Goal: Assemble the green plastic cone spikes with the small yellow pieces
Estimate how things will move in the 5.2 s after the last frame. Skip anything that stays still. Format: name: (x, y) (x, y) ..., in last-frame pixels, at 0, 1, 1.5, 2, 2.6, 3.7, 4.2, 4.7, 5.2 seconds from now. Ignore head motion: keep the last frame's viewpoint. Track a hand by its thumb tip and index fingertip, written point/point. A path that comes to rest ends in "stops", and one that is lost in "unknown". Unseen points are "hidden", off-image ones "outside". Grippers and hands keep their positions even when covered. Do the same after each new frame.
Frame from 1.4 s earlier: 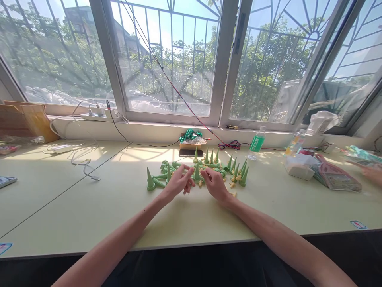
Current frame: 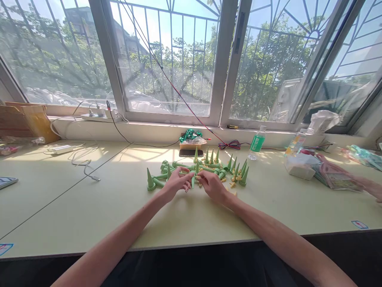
left hand: (197, 172)/(190, 172) (197, 175)/(192, 171) (197, 177)/(193, 170) (196, 176)/(194, 169) (198, 174)/(195, 170) (201, 180)/(199, 176) (199, 175)/(203, 181) (200, 177)/(202, 182) (199, 178)/(202, 181)
right hand: (198, 177)/(197, 181) (199, 178)/(202, 185) (197, 177)/(201, 185) (198, 175)/(202, 184) (199, 172)/(200, 182) (197, 174)/(201, 186) stops

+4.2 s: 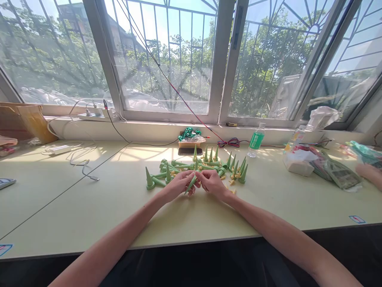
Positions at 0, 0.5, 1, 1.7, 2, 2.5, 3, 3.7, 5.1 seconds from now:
green plastic cone spike: (192, 183) (191, 186) (191, 187) (193, 184) (193, 191) (193, 196) (194, 199) (195, 202) (194, 196)
small yellow plastic valve: hidden hidden hidden hidden hidden hidden hidden (177, 169) (204, 169)
left hand: (198, 173)/(202, 179) (198, 176)/(201, 181) (198, 177)/(201, 179) (199, 183)/(198, 171) (199, 188)/(199, 178) (201, 190)/(198, 181) (200, 184)/(189, 193) (199, 194)/(205, 195) (195, 183)/(197, 182)
right hand: (196, 172)/(199, 184) (196, 174)/(200, 184) (196, 175)/(201, 185) (196, 175)/(201, 183) (201, 170)/(203, 177) (201, 170)/(203, 175) (205, 164)/(210, 174) (182, 171)/(180, 172) (202, 171)/(204, 172)

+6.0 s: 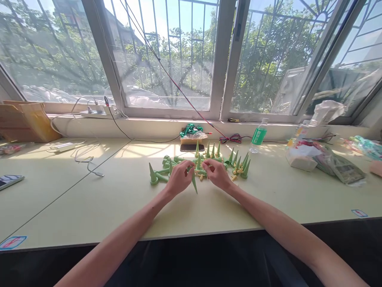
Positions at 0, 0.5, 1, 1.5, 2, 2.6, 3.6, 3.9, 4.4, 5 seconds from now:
small yellow plastic valve: (202, 163) (200, 168) (197, 168) stops
right hand: (203, 164)/(203, 168) (200, 167)/(200, 171) (198, 171)/(198, 172) (198, 170)/(201, 178) (199, 167)/(204, 180) (198, 171)/(204, 180) (198, 172)/(199, 174) (199, 170)/(203, 178) stops

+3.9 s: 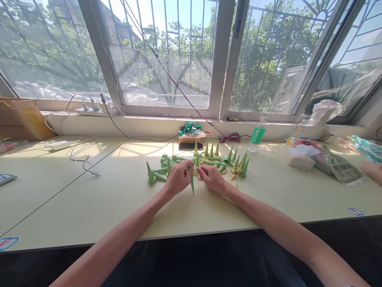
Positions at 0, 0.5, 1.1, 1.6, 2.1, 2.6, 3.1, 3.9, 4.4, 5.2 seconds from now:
left hand: (193, 168)/(194, 168) (193, 168)/(195, 168) (193, 168)/(195, 167) (192, 169)/(194, 167) (193, 168)/(194, 168) (195, 173)/(196, 169) (198, 176)/(198, 170) (197, 176)/(198, 170) (197, 177)/(199, 174) (197, 177)/(198, 175)

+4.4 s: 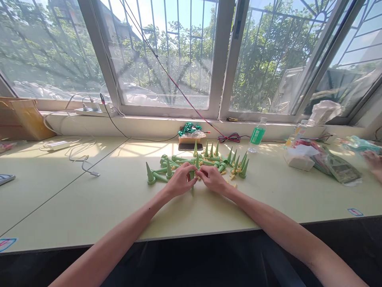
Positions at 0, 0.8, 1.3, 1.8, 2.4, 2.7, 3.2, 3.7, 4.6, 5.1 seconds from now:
left hand: (197, 177)/(199, 174) (197, 178)/(198, 175) (197, 178)/(199, 175) (197, 177)/(198, 175) (198, 178)/(198, 175) (198, 178)/(198, 173) (199, 181)/(199, 172) (202, 174)/(202, 173) (199, 168)/(199, 172) (201, 173)/(201, 172)

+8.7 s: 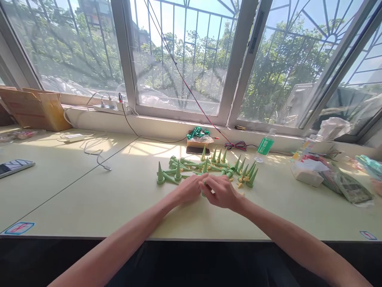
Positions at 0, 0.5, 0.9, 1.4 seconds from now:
green plastic cone spike: (201, 166) (197, 151) (196, 158) (197, 159)
right hand: (202, 184)/(209, 192) (196, 142)/(201, 148) (194, 150)/(198, 154) (196, 151)/(200, 156)

